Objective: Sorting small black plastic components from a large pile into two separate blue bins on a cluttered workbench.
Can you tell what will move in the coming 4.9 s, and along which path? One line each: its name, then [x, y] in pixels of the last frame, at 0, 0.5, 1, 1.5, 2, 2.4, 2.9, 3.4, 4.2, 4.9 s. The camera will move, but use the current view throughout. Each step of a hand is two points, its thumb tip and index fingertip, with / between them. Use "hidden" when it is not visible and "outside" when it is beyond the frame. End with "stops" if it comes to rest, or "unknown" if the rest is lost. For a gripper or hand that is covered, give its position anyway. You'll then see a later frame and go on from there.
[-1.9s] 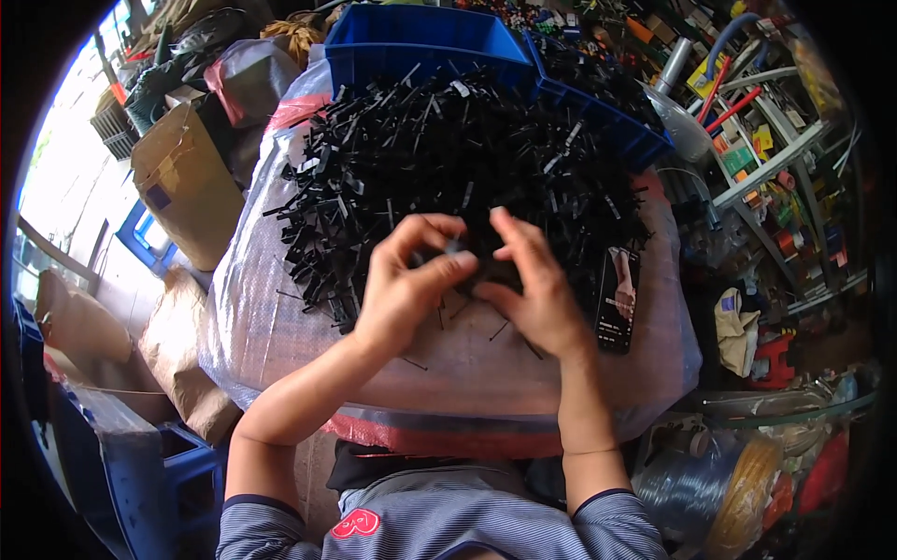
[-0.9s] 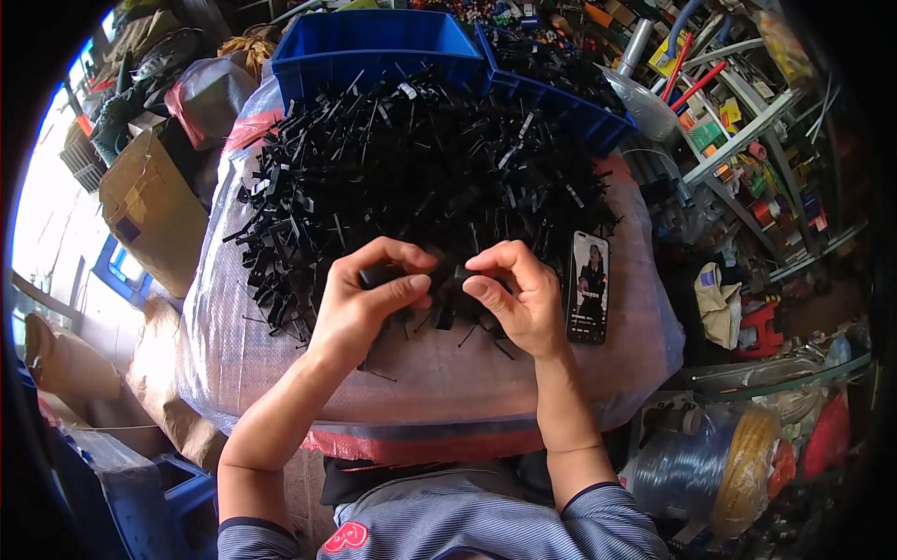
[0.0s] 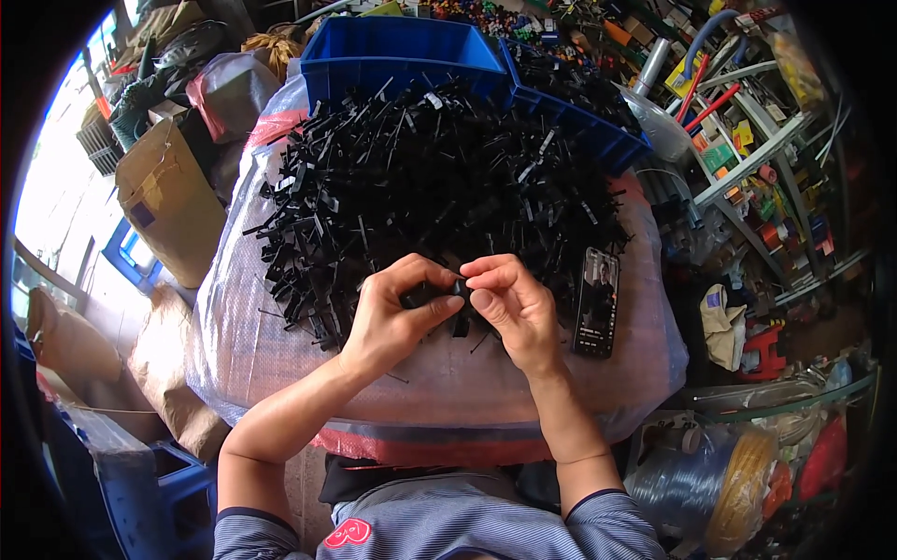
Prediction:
bunch of black plastic clips: [416, 295] [423, 319] [411, 293] [402, 301] [574, 240] hidden hidden hidden hidden hidden
small black plastic clip: hidden hidden hidden hidden hidden hidden hidden [530, 277] [461, 294] [447, 285]
left hand: [453, 305]/[448, 286] [449, 314]/[453, 295] [454, 297]/[446, 291] [445, 296]/[434, 278] [462, 341]/[457, 265] [438, 317]/[446, 273] [428, 279]/[437, 239] [445, 291]/[450, 256] [452, 307]/[457, 284] [435, 272]/[438, 273]
right hand: [474, 297]/[471, 283] [476, 299]/[465, 292] [459, 307]/[459, 268] [450, 296]/[442, 277] [606, 218]/[579, 203] [640, 89]/[632, 91] [635, 144]/[630, 127] [522, 284]/[528, 269] [479, 302]/[483, 291] [455, 322]/[466, 267]

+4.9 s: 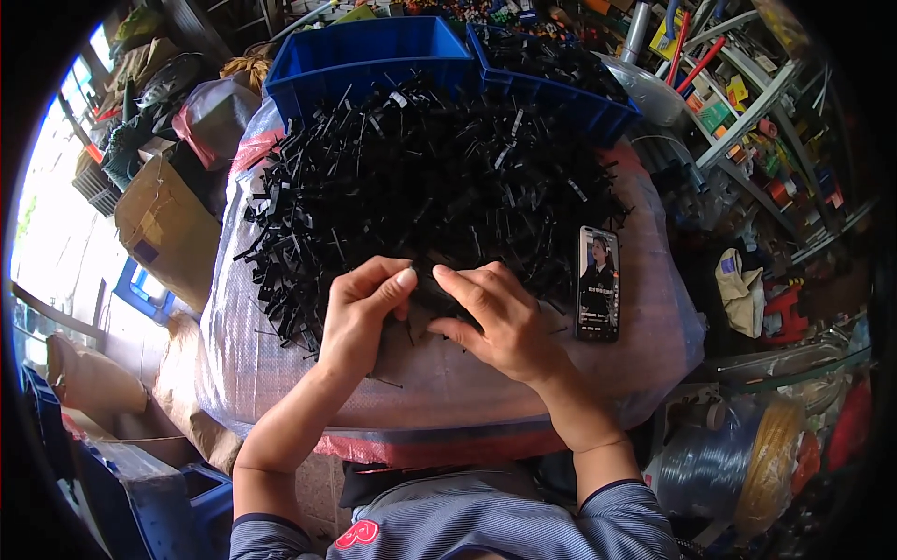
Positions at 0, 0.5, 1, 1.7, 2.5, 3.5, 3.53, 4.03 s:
small black plastic clip: [426, 287] [434, 288] [380, 256] hidden hidden hidden hidden hidden
left hand: [412, 275]/[417, 276] [435, 297]/[428, 285] [372, 257]/[379, 246] [432, 288]/[440, 290] [441, 314]/[437, 288] [450, 312]/[436, 298] [451, 313]/[437, 297] [385, 272]/[367, 260]
right hand: [441, 323]/[439, 267] [443, 303]/[439, 272] [453, 297]/[456, 270] [468, 287]/[479, 246] [459, 294]/[453, 286] [455, 315]/[451, 280] [454, 315]/[451, 281] [397, 159]/[383, 116]

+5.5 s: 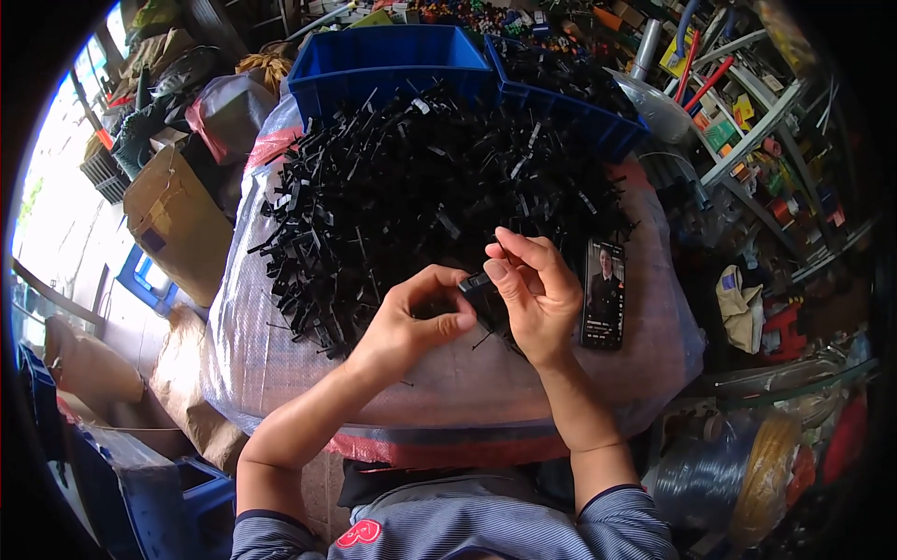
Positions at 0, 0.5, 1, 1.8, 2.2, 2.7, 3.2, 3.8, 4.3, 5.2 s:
small black plastic clip: [479, 291] [451, 279] [453, 287] [453, 285] hidden hidden hidden hidden hidden hidden
small black plastic clip: hidden hidden hidden hidden hidden [460, 274] [450, 284] [443, 278] [434, 274] hidden
left hand: [472, 320]/[468, 284] [448, 292]/[440, 279] [447, 298]/[445, 280] [457, 296]/[441, 285] [382, 244]/[370, 248] [456, 298]/[453, 278] [438, 300]/[439, 273] [436, 282]/[436, 276] [429, 282]/[420, 267] [422, 267]/[431, 258]
right hand: [488, 265]/[496, 232] [466, 277]/[462, 269] [469, 283]/[452, 270] [452, 295]/[449, 270] [435, 219]/[419, 202] [478, 246]/[484, 222] [467, 273]/[460, 280] [447, 292]/[443, 252] [434, 284]/[437, 257] [478, 299]/[451, 277]

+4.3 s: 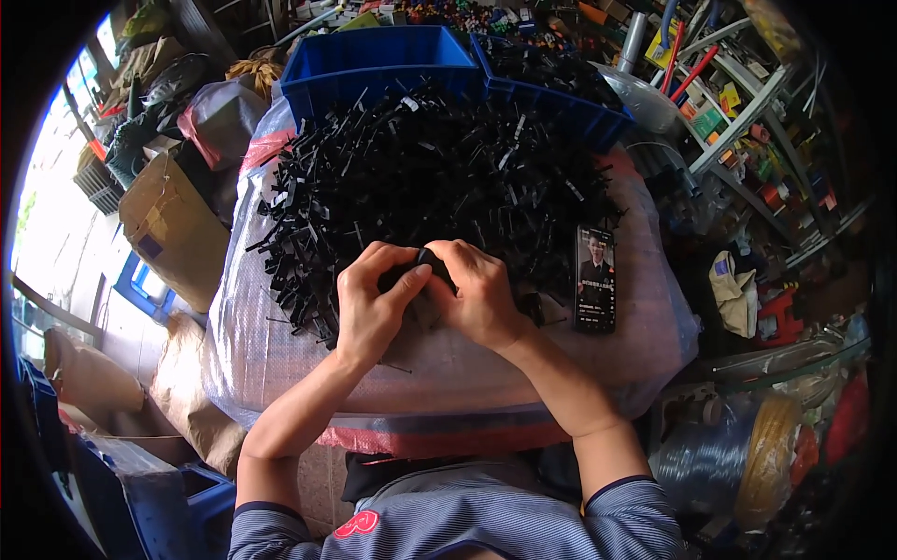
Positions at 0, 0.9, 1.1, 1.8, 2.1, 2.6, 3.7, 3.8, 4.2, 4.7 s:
small black plastic clip: hidden hidden hidden hidden hidden hidden hidden hidden [477, 244] [450, 257]
left hand: [424, 270]/[415, 257] [417, 254]/[425, 247] [419, 256]/[427, 250] [430, 290]/[430, 257] [479, 337]/[474, 267] [431, 288]/[433, 249] [410, 251]/[412, 220] [420, 255]/[425, 227] [426, 271]/[429, 238] [436, 271]/[436, 257]
right hand: [429, 272]/[431, 245] [472, 284]/[446, 264] [475, 286]/[450, 263] [452, 289]/[423, 286] [478, 279]/[444, 267] [566, 39]/[570, 41] [519, 264]/[501, 244] [520, 299]/[500, 279] [470, 267]/[468, 248] [476, 246]/[475, 228]

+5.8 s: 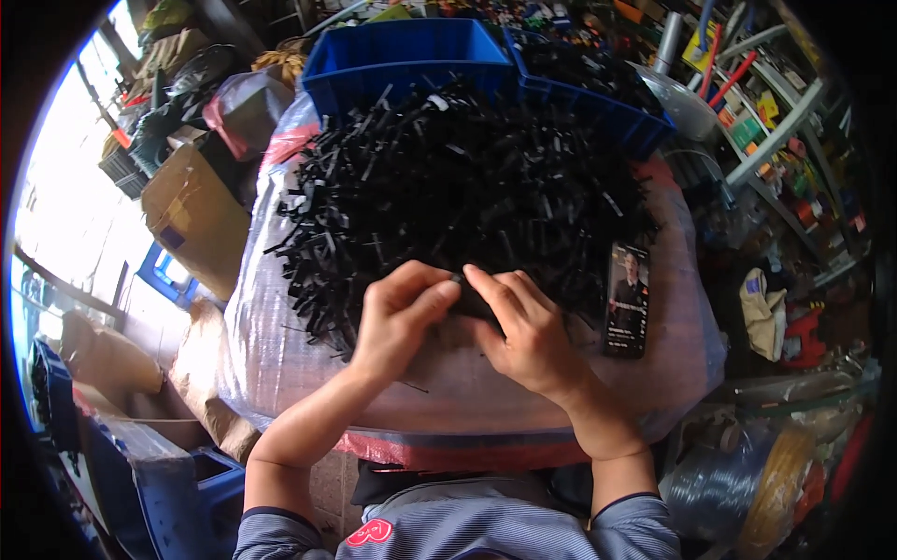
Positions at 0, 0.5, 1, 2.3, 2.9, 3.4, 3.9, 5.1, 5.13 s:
small black plastic clip: [467, 293] [456, 285] hidden hidden [432, 289] [422, 300] [411, 311] stops
small black plastic clip: hidden hidden hidden [513, 264] [489, 287] [463, 316] [465, 315] hidden hidden
left hand: [455, 287]/[454, 286] [452, 298]/[438, 282] [194, 309]/[182, 282] unknown
right hand: [473, 320]/[470, 270] [460, 308]/[459, 265] [465, 308]/[458, 288] [526, 273]/[535, 234] [518, 292]/[522, 256] [479, 310]/[471, 313] [470, 339]/[468, 290] [466, 274]/[465, 240] [458, 291]/[455, 254]

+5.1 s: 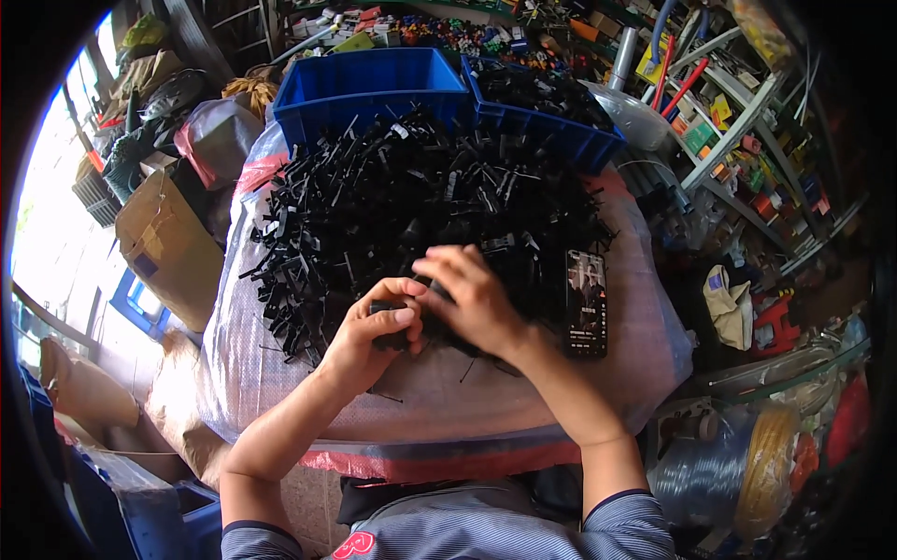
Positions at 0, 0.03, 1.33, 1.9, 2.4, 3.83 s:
left hand: [401, 313]/[410, 285] [404, 316]/[411, 290] [434, 343]/[430, 324] [440, 340]/[427, 333] [423, 339]/[417, 318] [392, 296]/[387, 294]
right hand: [430, 288]/[427, 256] [423, 305]/[418, 270] [448, 305]/[445, 298] [456, 302]/[458, 287] [439, 316]/[434, 305] [485, 195]/[497, 166]

